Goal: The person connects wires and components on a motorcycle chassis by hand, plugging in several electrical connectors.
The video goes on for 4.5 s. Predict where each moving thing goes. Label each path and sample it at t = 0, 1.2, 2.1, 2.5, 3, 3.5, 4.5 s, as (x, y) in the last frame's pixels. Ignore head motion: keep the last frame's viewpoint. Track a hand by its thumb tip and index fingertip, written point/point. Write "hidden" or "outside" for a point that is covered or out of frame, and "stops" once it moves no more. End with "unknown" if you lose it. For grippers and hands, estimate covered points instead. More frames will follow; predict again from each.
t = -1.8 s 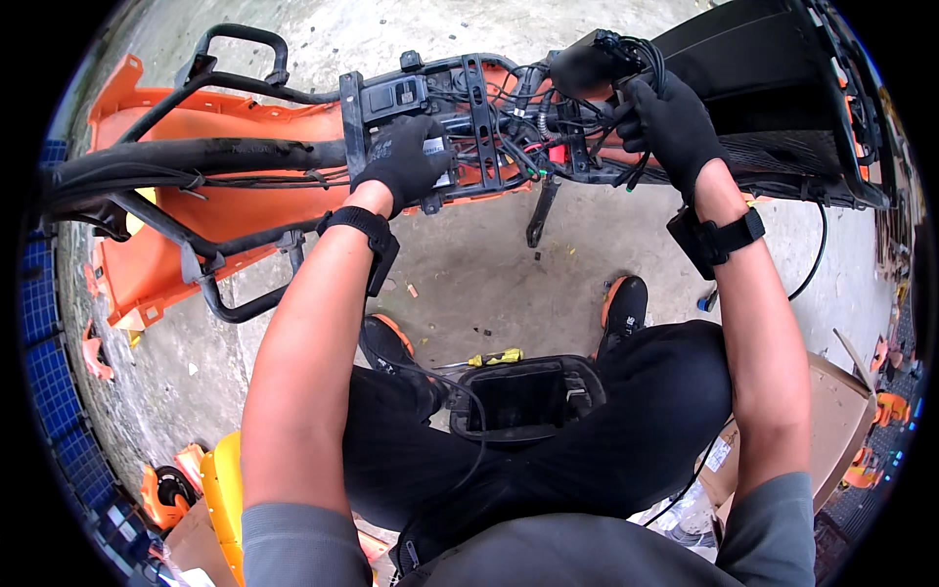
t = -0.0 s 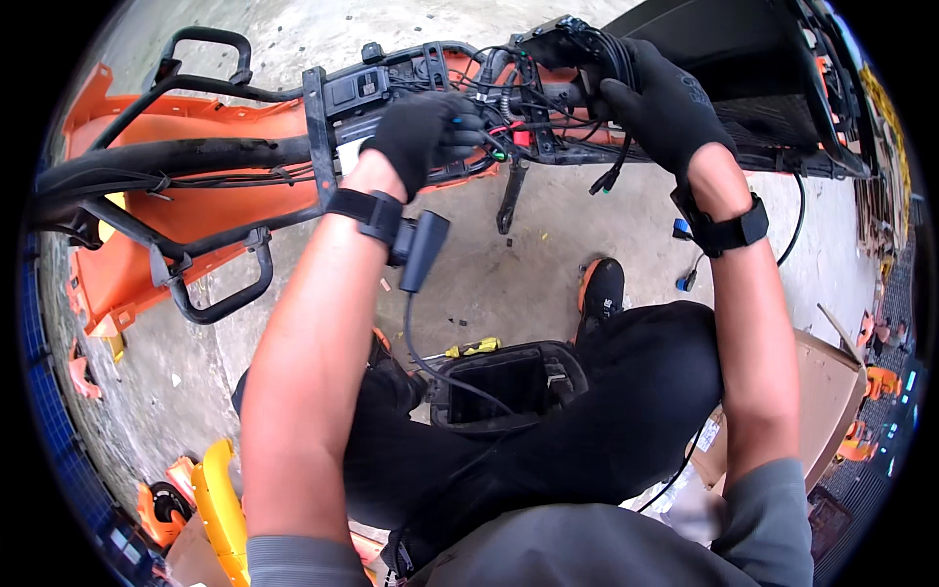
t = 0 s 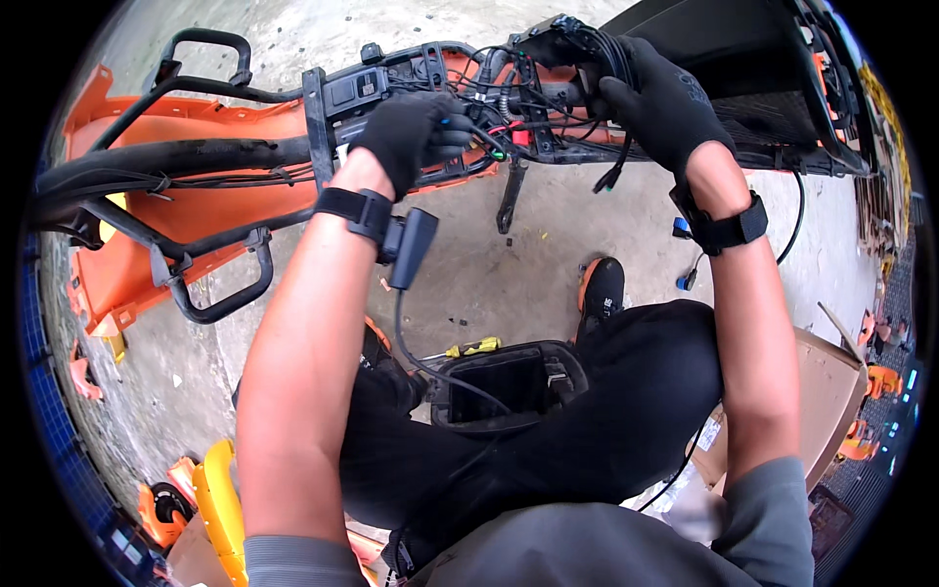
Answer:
black control module with white label and attached cables: (558, 41) (552, 48) (546, 51) (562, 55) (530, 37) outside outside
thin black harness wire with plug: (452, 123) (467, 154) (464, 126) (463, 128) hidden hidden hidden
left hand: (449, 101)/(464, 108) (463, 146)/(479, 146) (477, 135)/(479, 140) (473, 141)/(468, 145) (501, 62)/(524, 96) outside (308, 9)/outside
right hand: (612, 82)/(614, 51) (607, 96)/(594, 85) (599, 104)/(598, 108) (611, 76)/(598, 72) (601, 81)/(578, 64) (590, 97)/(574, 52) (503, 97)/(511, 83)

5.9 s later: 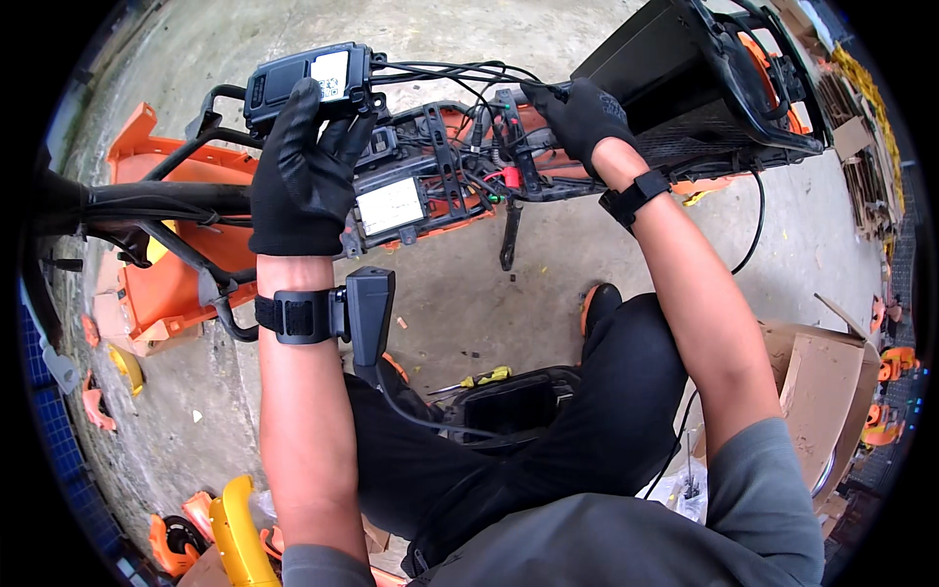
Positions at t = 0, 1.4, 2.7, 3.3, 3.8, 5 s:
black control module with white label and attached cables: (311, 84) (322, 127) (346, 130) (357, 140) stops
left hand: (304, 98)/(314, 83) (321, 119)/(327, 110) (340, 138)/(347, 137) (351, 145)/(379, 163) (494, 162)/(494, 150) (487, 132)/(486, 131)
right hand: (530, 94)/(556, 115) (511, 133)/(523, 123) (504, 134)/(493, 135) (504, 126)/(497, 135) (500, 131)/(493, 142) (489, 133)/(482, 126)

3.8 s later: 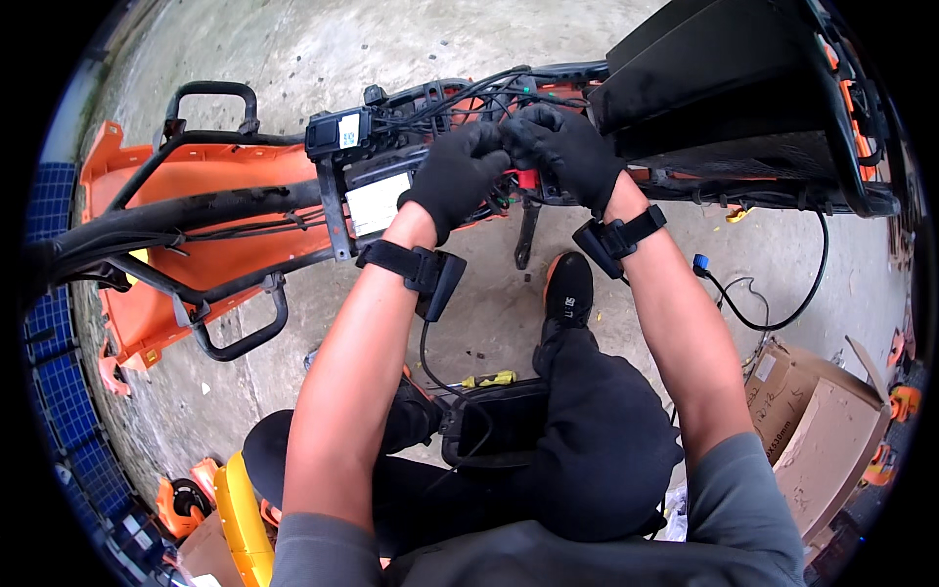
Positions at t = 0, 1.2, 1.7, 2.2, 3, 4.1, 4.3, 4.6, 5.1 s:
left hand: (505, 158)/(506, 142) (498, 120)/(500, 117) (513, 115)/(511, 110) (517, 111)/(515, 115) (453, 158)/(456, 138) (482, 110)/(493, 103) (479, 101)/(498, 105) stops
right hand: (512, 122)/(505, 133) (504, 119)/(497, 110) (507, 80)/(507, 94) (498, 82)/(509, 86) (497, 97)/(493, 108) (487, 139)/(477, 156) (487, 135)/(479, 157) (488, 137)/(481, 162) (477, 141)/(471, 144)

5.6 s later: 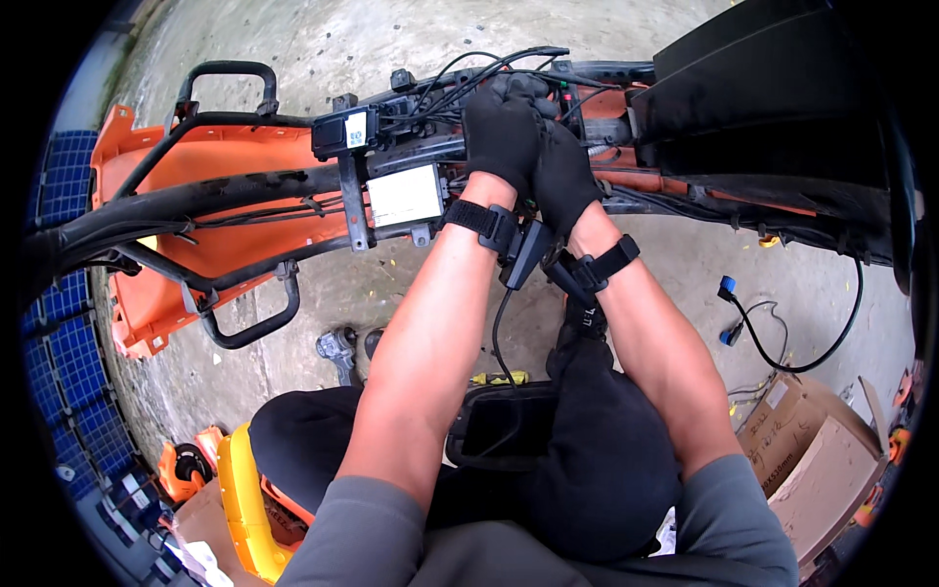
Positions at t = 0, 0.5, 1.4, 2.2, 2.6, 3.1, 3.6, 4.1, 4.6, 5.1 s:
left hand: (528, 84)/(541, 90) (529, 64)/(530, 52) (514, 108)/(549, 105) (501, 152)/(520, 120) (490, 145)/(516, 122) (489, 133)/(495, 146) (479, 119)/(490, 131) (480, 163)/(479, 176) (478, 142)/(497, 164) (480, 145)/(500, 156)
right hand: (523, 132)/(510, 124) (519, 143)/(512, 140) (556, 172)/(546, 147) (566, 161)/(565, 151) (543, 214)/(544, 219) (518, 233)/(526, 225) (545, 197)/(549, 201) (534, 179)/(533, 164) (531, 169)/(533, 163) (526, 168)/(525, 164)

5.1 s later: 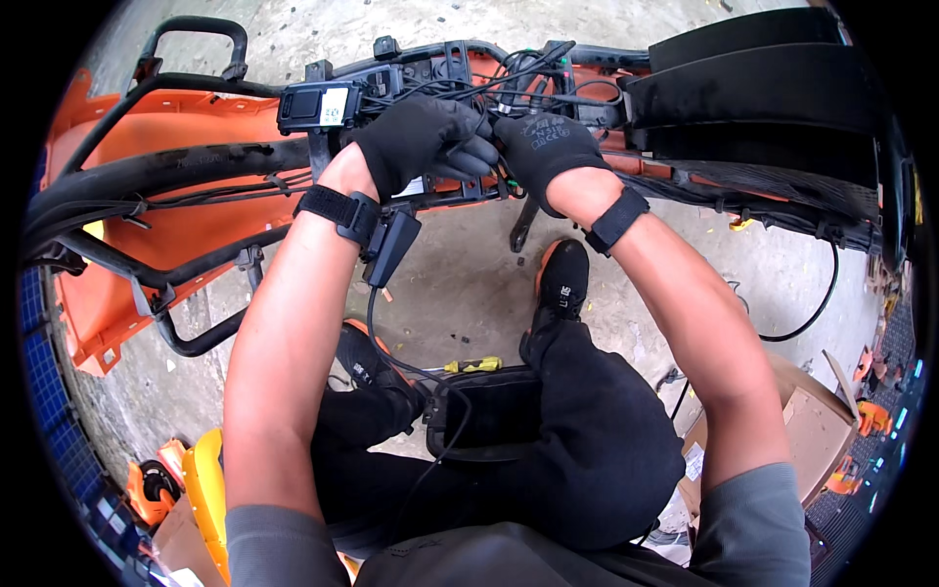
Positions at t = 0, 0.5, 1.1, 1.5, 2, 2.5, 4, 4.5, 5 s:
thin black harness wire with plug: hidden hidden (490, 155) (483, 149) (489, 148) (493, 151) (461, 149) (485, 150) (493, 150)
left hand: (472, 117)/(490, 130) (468, 137)/(472, 138) (487, 173)/(485, 180) (481, 170)/(488, 166) (488, 171)/(491, 155) (494, 168)/(486, 156) (473, 162)/(477, 121) (469, 143)/(489, 138) (494, 159)/(490, 148)
right hand: (513, 144)/(510, 141) (516, 148)/(513, 143) (511, 142)/(513, 127) (514, 148)/(510, 138) (520, 155)/(515, 137) (511, 159)/(514, 139) (481, 182)/(473, 157) (492, 166)/(506, 169) outside

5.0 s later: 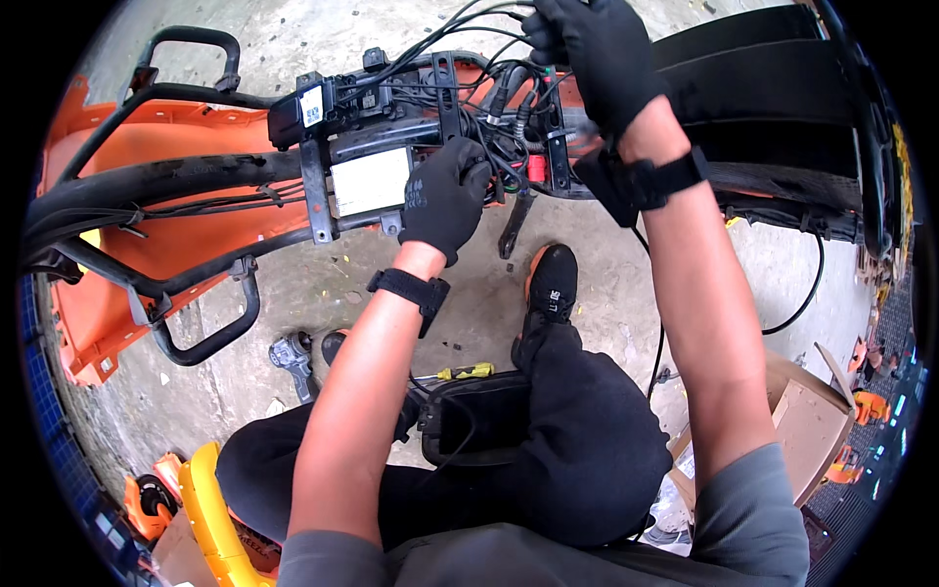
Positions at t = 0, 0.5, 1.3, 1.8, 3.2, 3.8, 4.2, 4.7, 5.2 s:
black control module with white label and attached cables: (304, 112) (304, 112) (317, 124) hidden hidden hidden outside hidden hidden
left hand: (484, 167)/(479, 157) (486, 178)/(478, 160) (484, 202)/(464, 165) (476, 172)/(472, 163) (484, 173)/(475, 159) stops
right hand: outside/(546, 1) outside (385, 136)/(391, 131) unknown

